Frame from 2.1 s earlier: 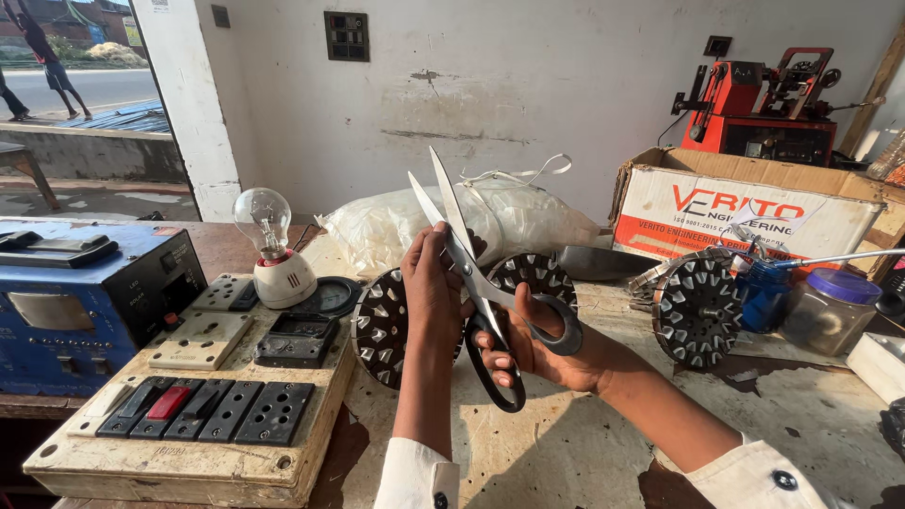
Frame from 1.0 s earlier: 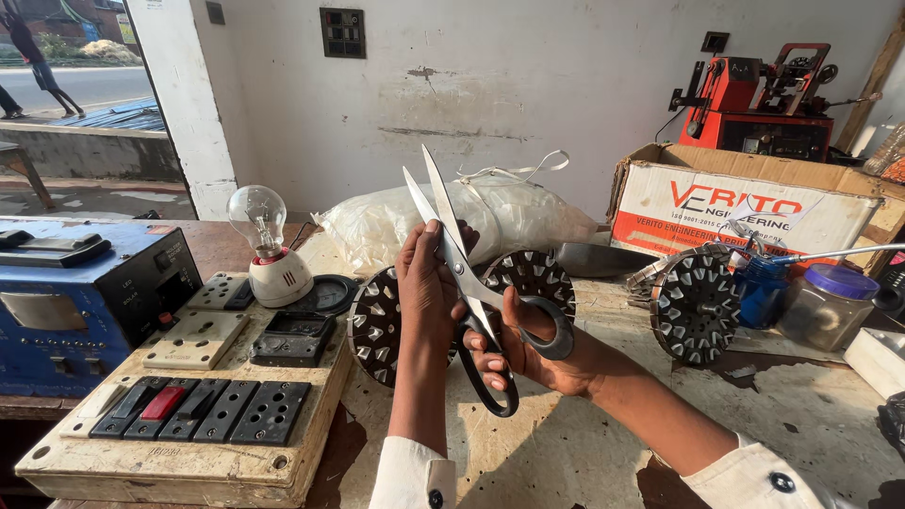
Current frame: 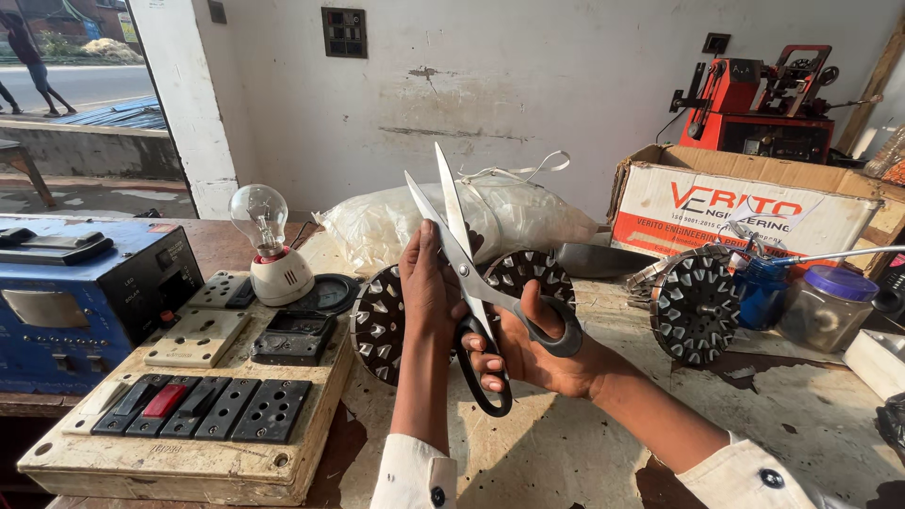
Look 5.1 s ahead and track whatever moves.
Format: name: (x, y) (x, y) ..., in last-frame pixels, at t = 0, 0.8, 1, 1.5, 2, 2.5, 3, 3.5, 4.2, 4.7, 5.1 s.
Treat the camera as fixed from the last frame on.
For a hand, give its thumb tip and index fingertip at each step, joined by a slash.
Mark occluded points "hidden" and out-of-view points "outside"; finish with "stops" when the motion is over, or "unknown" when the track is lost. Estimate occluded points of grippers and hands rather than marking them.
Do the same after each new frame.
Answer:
scissors with black and grey handles: (475, 287) (471, 290) (470, 291) (469, 297) (479, 301) (532, 306) (569, 269) (594, 299) (586, 346) stops
small white piece of insulation paper: hidden hidden hidden hidden (393, 226) (394, 225) (444, 216) (528, 262) (541, 271) (540, 270) (543, 279)
left hand: (426, 221)/(455, 227) (416, 220)/(442, 225) (414, 225)/(439, 230) (410, 225)/(429, 227) (386, 224)/(400, 227) (385, 225)/(396, 226) (440, 222)/(451, 217) (526, 265)/(534, 255) (538, 271)/(539, 262) stops
right hand: (543, 282)/(459, 320) (536, 292)/(462, 324) (527, 298)/(457, 327) (504, 318)/(474, 330) (490, 374)/(489, 336) (589, 367)/(539, 336) (607, 333)/(562, 286) (582, 317)/(597, 298) (581, 289)/(566, 290) (552, 265)/(544, 282) (554, 284)/(540, 272)

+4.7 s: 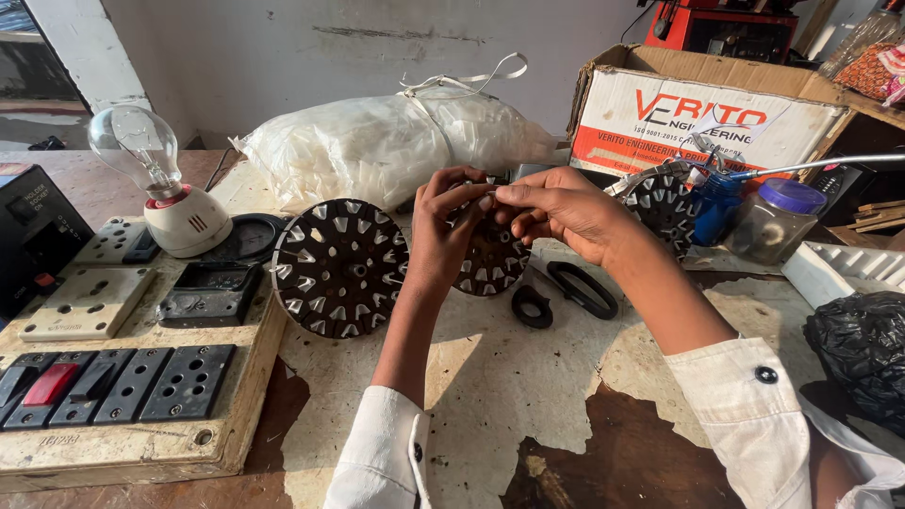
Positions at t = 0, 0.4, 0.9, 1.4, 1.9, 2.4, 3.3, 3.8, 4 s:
left hand: (491, 202)/(495, 186) (490, 202)/(492, 190) (492, 202)/(486, 197) (477, 196)/(473, 189) (469, 200)/(474, 193) (460, 201)/(451, 180) (476, 193)/(483, 201) (480, 198)/(477, 193) (503, 218)/(480, 198)
right hand: (507, 189)/(499, 208) (509, 209)/(495, 196) (512, 196)/(505, 191) (491, 201)/(493, 192) (484, 219)/(480, 191) (497, 215)/(499, 203) (506, 205)/(512, 199) (493, 238)/(489, 170) (498, 239)/(492, 187)

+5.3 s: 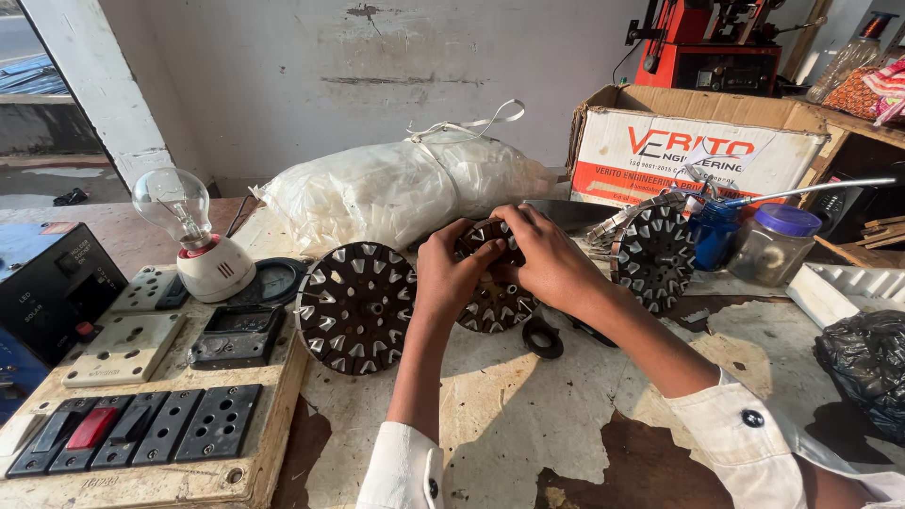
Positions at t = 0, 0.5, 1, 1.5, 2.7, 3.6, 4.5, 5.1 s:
round black motor stator with white slot liners: (495, 277) (499, 274) (497, 275) (497, 276) (501, 274) (501, 275) (565, 300) (562, 299)
left hand: (499, 244)/(487, 234) (497, 245)/(483, 234) (491, 243)/(481, 234) (492, 243)/(480, 235) (474, 235)/(483, 214) (470, 227)/(478, 241) (533, 280)/(510, 274) (531, 278)/(511, 251)
right hand: (513, 265)/(499, 217) (504, 243)/(493, 219) (502, 243)/(492, 219) (501, 242)/(492, 218) (498, 242)/(493, 214) (512, 217)/(493, 220) (574, 216)/(583, 243) (570, 216)/(576, 239)

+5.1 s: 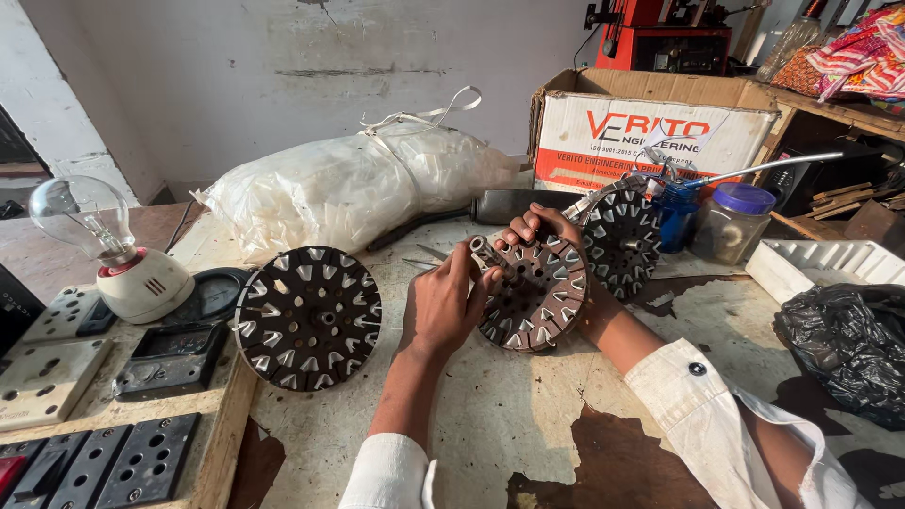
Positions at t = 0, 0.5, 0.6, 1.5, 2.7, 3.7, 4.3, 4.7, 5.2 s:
round black motor stator with white slot liners: (529, 290) (529, 289) (529, 289) (450, 275) (446, 271) (451, 271) stops
left hand: (496, 270)/(475, 243) (498, 272)/(493, 227) (497, 268)/(492, 230) (408, 238)/(413, 229) (403, 231)/(435, 232) (412, 235)/(432, 232) stops
right hand: (533, 204)/(540, 228) (533, 206)/(539, 229) (532, 206)/(539, 231) (476, 233)/(467, 222) (471, 244)/(478, 236) (465, 234)/(484, 236) (472, 230)/(495, 240) (475, 227)/(499, 246) (480, 230)/(493, 243)

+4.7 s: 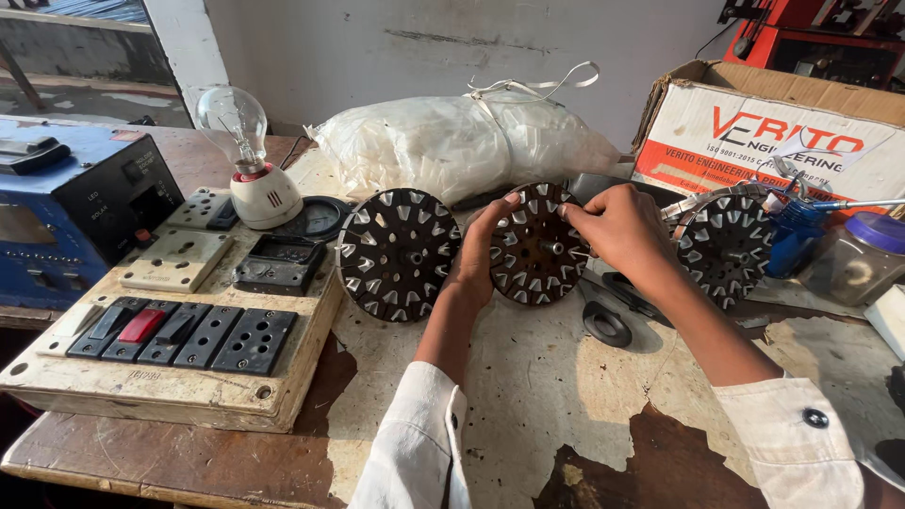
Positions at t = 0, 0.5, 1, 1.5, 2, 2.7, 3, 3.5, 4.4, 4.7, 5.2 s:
small white piece of insulation paper: hidden hidden (584, 185) (582, 191) (571, 202) (561, 203) (561, 202) (561, 202) (548, 201) stops
left hand: (508, 198)/(520, 200) (506, 200)/(522, 204) (507, 197)/(521, 199) (503, 205)/(513, 206) (507, 205)/(516, 197) (528, 209)/(510, 201) (522, 208)/(508, 206) (517, 198)/(514, 202) (535, 199)/(533, 188) stops
right hand: (564, 209)/(584, 233) (567, 213)/(577, 229) (574, 202)/(587, 227) (589, 193)/(587, 206) (576, 199)/(581, 208) (564, 204)/(576, 210) (565, 203)/(575, 210) (565, 203)/(574, 211) (558, 209)/(560, 204) (555, 216)/(556, 193) (554, 222)/(546, 185)

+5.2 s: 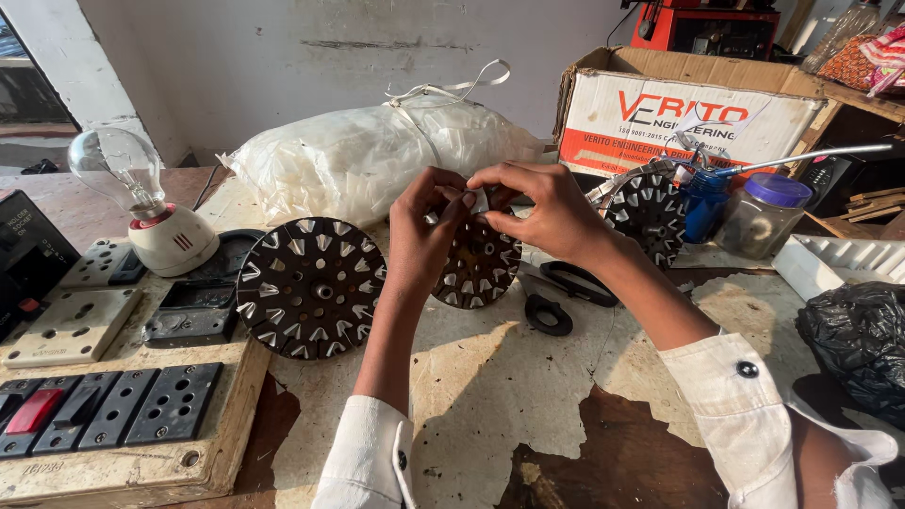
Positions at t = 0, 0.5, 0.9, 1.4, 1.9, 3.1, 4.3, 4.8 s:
scissors with black and grey handles: (537, 280) (537, 280) (537, 280) (537, 280) (537, 280) (544, 286) (506, 229) (559, 112)
small white piece of insulation paper: (478, 201) (479, 200) (476, 193) (478, 186) hidden hidden (481, 208) (487, 226)
left hand: (472, 196)/(466, 188) (460, 190)/(466, 184) (470, 199)/(470, 183) (478, 196)/(470, 191) (479, 201)/(473, 183) (531, 255)/(527, 244) (482, 209)/(482, 201) (484, 224)/(484, 221)
right hand: (487, 218)/(473, 184) (479, 217)/(483, 188) (482, 200)/(489, 188) (489, 185)/(481, 198) (498, 206)/(498, 208) (538, 317)/(536, 280) (541, 205)/(518, 224) (556, 153)/(520, 132)

